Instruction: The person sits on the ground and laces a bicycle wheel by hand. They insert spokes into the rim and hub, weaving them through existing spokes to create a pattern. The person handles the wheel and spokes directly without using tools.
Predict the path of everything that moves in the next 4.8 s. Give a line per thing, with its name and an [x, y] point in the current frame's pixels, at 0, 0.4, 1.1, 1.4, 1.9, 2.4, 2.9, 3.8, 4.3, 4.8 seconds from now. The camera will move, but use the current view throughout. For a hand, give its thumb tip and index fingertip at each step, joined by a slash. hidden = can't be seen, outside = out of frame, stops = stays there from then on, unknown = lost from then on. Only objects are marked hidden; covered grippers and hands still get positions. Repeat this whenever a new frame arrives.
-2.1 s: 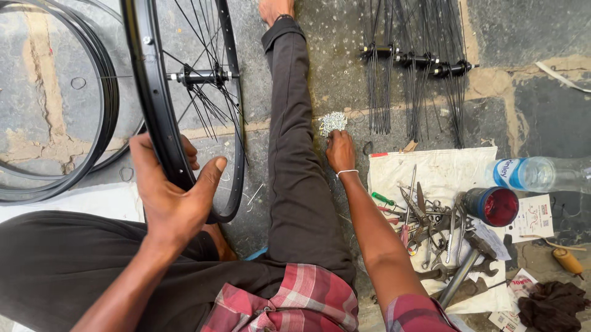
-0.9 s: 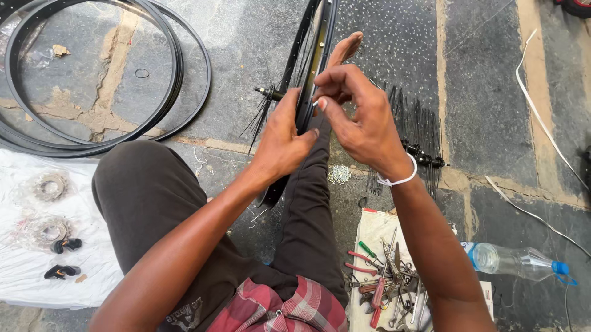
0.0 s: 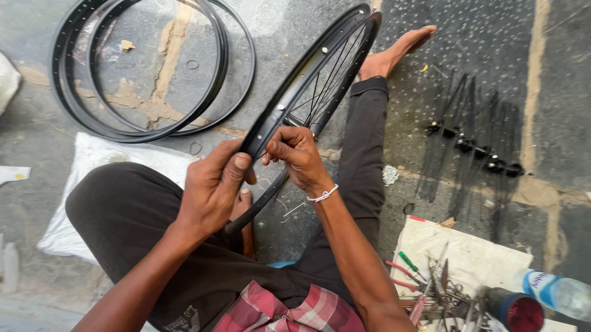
left hand: [246, 156]/[257, 152] [231, 143]/[250, 155] [214, 171]/[223, 177] [212, 190]/[222, 190] [222, 192]/[232, 191] [234, 172]/[242, 178] [223, 147]/[221, 145] [218, 148]/[213, 153] [240, 157]/[241, 145] [243, 165]/[244, 139]
right hand: [269, 141]/[267, 152] [256, 143]/[255, 152] [315, 154]/[313, 152] [304, 159]/[304, 154] [319, 140]/[321, 137] [340, 123]/[341, 123] [245, 148]/[248, 157] [244, 152]/[245, 161] [256, 160]/[252, 168] [258, 160]/[251, 166]

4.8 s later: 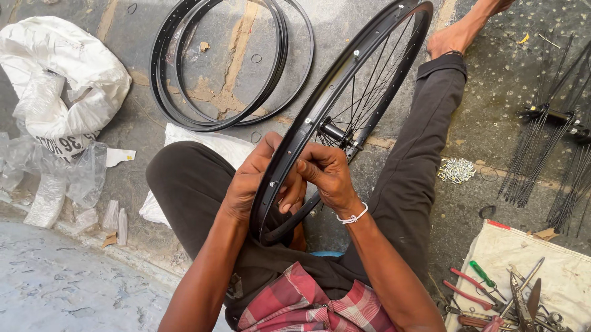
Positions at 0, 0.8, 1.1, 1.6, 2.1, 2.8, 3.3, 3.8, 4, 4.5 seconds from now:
black bicycle wheel with hub and spokes: [334, 131] [344, 126] [353, 126] [349, 127] [354, 129] [369, 122] [367, 101] [362, 96] [363, 95] [370, 101]
small silver spoke nipple: [272, 184] [269, 182] [269, 183] [260, 183] [268, 183] [315, 160] hidden hidden hidden hidden
left hand: [276, 170]/[283, 144] [276, 166]/[286, 134] [276, 171]/[286, 133] [264, 173]/[275, 138] [272, 179]/[277, 130] [323, 234]/[303, 189] [353, 167]/[337, 132] [348, 153]/[325, 131] [358, 148]/[336, 126] [357, 147]/[345, 106]
right hand: [299, 164]/[294, 168] [300, 162]/[300, 174] [297, 163]/[297, 173] [302, 162]/[298, 175] [306, 164]/[302, 177] [360, 157]/[362, 151] [347, 170]/[358, 137] [359, 136]/[360, 126] [367, 116]/[369, 111] [363, 149]/[360, 134]

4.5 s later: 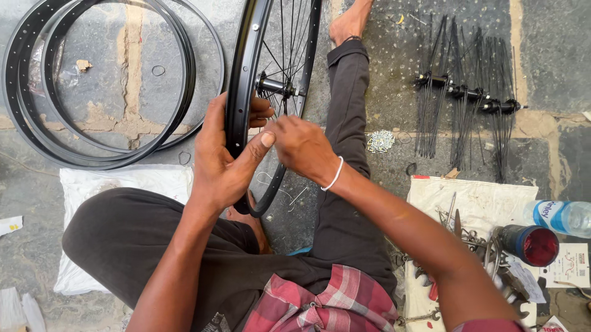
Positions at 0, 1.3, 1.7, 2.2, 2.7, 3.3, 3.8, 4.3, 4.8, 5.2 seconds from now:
black bicycle wheel with hub and spokes: [273, 86] [289, 89] [284, 95] [268, 108] [273, 99] [275, 116] [277, 114] [275, 115] [273, 125] [270, 127]
small silver spoke nipple: hidden hidden hidden [276, 155] [260, 170] hidden hidden hidden hidden hidden
left hand: [272, 134]/[250, 95] [303, 168]/[279, 157] [315, 163]/[286, 151] [302, 163]/[287, 136] [279, 175]/[273, 174] [196, 207]/[214, 210] [203, 208]/[221, 203] [201, 207]/[221, 194] [204, 209]/[226, 209] [209, 211]/[225, 216]
right hand: [277, 138]/[271, 124] [384, 154]/[389, 154] [387, 113]/[383, 109] [286, 150]/[268, 120] [346, 85]/[357, 69] [306, 118]/[307, 115] [325, 94]/[325, 88] [335, 70]/[334, 58] [342, 34]/[344, 24] [338, 21]/[342, 12]

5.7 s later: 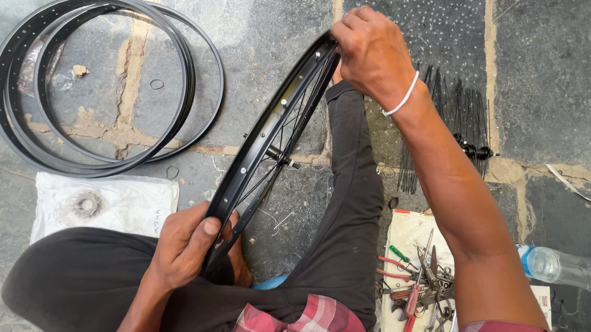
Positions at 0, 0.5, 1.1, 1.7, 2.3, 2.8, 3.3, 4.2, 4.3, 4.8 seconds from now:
black bicycle wheel with hub and spokes: [275, 152] [262, 149] [272, 151] [276, 153] [276, 152] [286, 149] [282, 150] [282, 153] [270, 144] [297, 125]
left hand: [214, 218]/[229, 226] [198, 183]/[218, 193] [193, 216]/[198, 198] [193, 215]/[201, 200] [193, 214]/[199, 200] [208, 200]/[204, 173] [202, 197]/[198, 171] [202, 203]/[190, 174] [212, 229]/[170, 169] [269, 197]/[250, 163]
right hand: [339, 44]/[341, 35] [228, 177]/[230, 189] [223, 183]/[225, 195] [221, 182]/[220, 194] [225, 176]/[206, 194] [220, 207]/[207, 182] [212, 194]/[190, 195] [221, 204]/[204, 177] [264, 210]/[261, 161] [373, 182]/[376, 179]

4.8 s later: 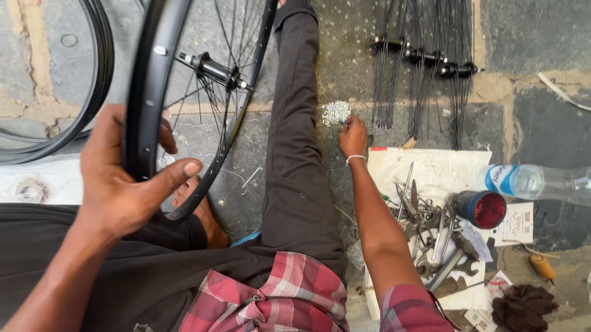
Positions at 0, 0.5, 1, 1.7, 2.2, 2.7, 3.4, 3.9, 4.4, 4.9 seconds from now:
black bicycle wheel with hub and spokes: [208, 71] [167, 88] [147, 105] [148, 98] [195, 81] [186, 80] [180, 79] [201, 101] [201, 109] [198, 106]
left hand: [193, 168]/[157, 131] [222, 145]/[186, 138] [216, 160]/[191, 133] [126, 127]/[152, 132] [119, 189]/[139, 173] [105, 196]/[134, 174] [102, 196]/[137, 179] [102, 205]/[130, 187] [106, 202]/[132, 183] [102, 203]/[134, 184]
right hand: [345, 127]/[348, 123] [337, 93]/[334, 92] [172, 158]/[143, 130] [237, 29]/[251, 31] [261, 82]/[259, 82] [268, 77]/[266, 76] [271, 62]/[275, 59] [275, 3]/outside [273, 5]/outside outside

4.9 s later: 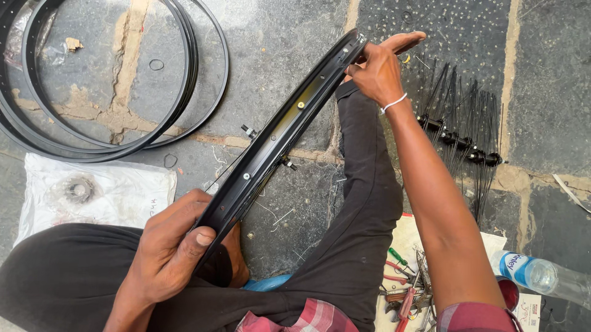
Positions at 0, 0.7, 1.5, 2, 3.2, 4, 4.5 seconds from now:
black bicycle wheel with hub and spokes: [277, 148] [276, 149] [276, 153] [265, 148] [255, 144] [263, 145] [278, 144]
small silver spoke nipple: hidden hidden hidden hidden hidden [173, 214] [200, 208]
left hand: [211, 234]/[227, 216] [210, 233]/[227, 220] [216, 230]/[226, 223] [217, 209]/[221, 220] [127, 193]/[144, 202] [157, 228]/[165, 206] [190, 204]/[185, 173]
right hand: [350, 65]/[352, 59] [350, 60]/[354, 51] [368, 53]/[362, 42] [301, 153]/[298, 145] [182, 183]/[195, 195] [202, 179]/[205, 195] [209, 197]/[176, 197]

